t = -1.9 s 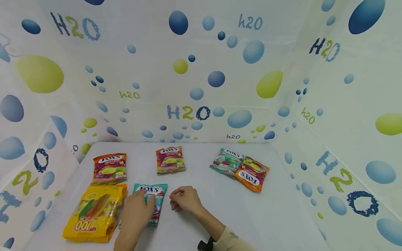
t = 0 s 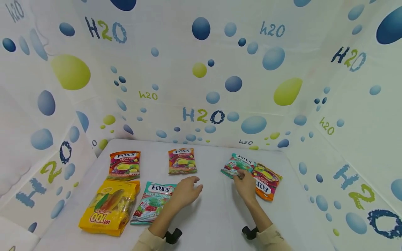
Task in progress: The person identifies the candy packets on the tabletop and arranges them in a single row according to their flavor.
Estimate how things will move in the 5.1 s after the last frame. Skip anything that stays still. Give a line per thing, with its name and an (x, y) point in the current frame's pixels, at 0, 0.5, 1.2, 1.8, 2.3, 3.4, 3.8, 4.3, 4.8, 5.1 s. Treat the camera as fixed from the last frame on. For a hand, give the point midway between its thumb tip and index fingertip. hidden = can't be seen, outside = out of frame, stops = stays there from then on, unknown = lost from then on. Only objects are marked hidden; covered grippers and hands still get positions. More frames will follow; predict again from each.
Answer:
left hand: (196, 183) (204, 183) (213, 176) (220, 172) (222, 173) (221, 174) (221, 173) (218, 172) (214, 171) (212, 172)
right hand: (231, 173) (239, 171) (244, 172) (245, 172) (247, 170) (245, 171) (245, 169) (243, 167) (240, 165) (238, 165)

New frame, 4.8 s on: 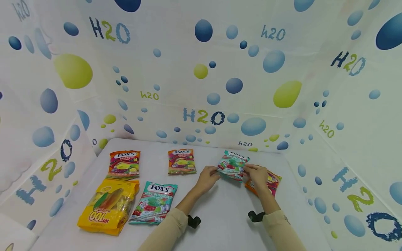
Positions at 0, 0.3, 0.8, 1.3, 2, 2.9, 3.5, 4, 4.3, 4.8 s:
teal Fox's mint candy packet: (232, 165) (230, 165) (227, 166) (223, 168) (218, 171) (213, 175) (209, 178) (205, 182) (203, 185) (200, 188)
left hand: (213, 172) (211, 172) (208, 173) (203, 175) (197, 180) (192, 185) (187, 190) (183, 193) (181, 197) (178, 201)
right hand: (240, 166) (238, 166) (235, 167) (231, 167) (226, 170) (222, 174) (217, 177) (214, 180) (212, 182) (209, 186)

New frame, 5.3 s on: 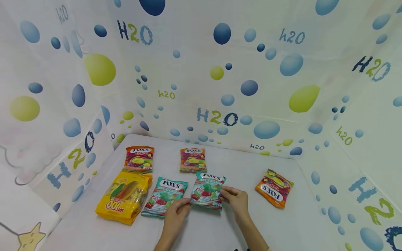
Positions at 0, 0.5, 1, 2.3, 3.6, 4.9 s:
teal Fox's mint candy packet: (207, 190) (205, 193) (201, 196) (199, 201) stops
left hand: (186, 202) (183, 205) (180, 208) (180, 208) (179, 187) (182, 165)
right hand: (217, 189) (214, 191) (211, 194) (208, 200) (208, 190) (204, 165)

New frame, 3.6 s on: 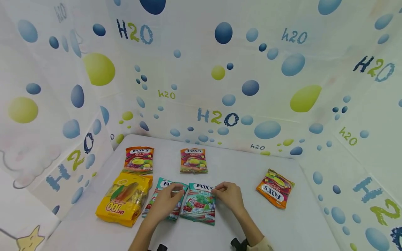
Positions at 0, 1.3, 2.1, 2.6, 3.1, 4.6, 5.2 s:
left hand: (180, 188) (183, 166) (181, 163) (181, 163) stops
right hand: (209, 191) (204, 165) (201, 161) (199, 162) (199, 163) (202, 162) (204, 163)

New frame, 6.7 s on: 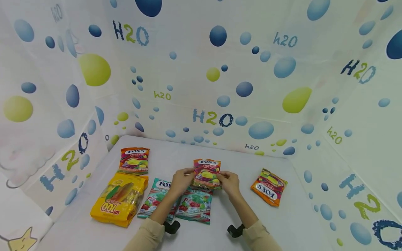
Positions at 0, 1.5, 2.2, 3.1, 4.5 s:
orange Fox's fruits candy packet: (206, 174) (219, 183) (225, 191) (231, 202) (228, 206)
left hand: (190, 171) (202, 180) (207, 188) (213, 198) (207, 198)
right hand: (213, 174) (226, 183) (231, 190) (237, 201) (235, 205)

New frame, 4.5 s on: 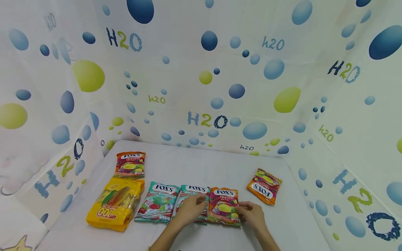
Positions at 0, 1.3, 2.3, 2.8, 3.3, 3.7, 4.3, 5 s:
left hand: (203, 199) (173, 178) (161, 171) (152, 169) (137, 166) (126, 167) (122, 167) (122, 161)
right hand: (232, 205) (207, 180) (185, 170) (174, 171) (163, 171) (153, 172) (146, 171) (137, 167)

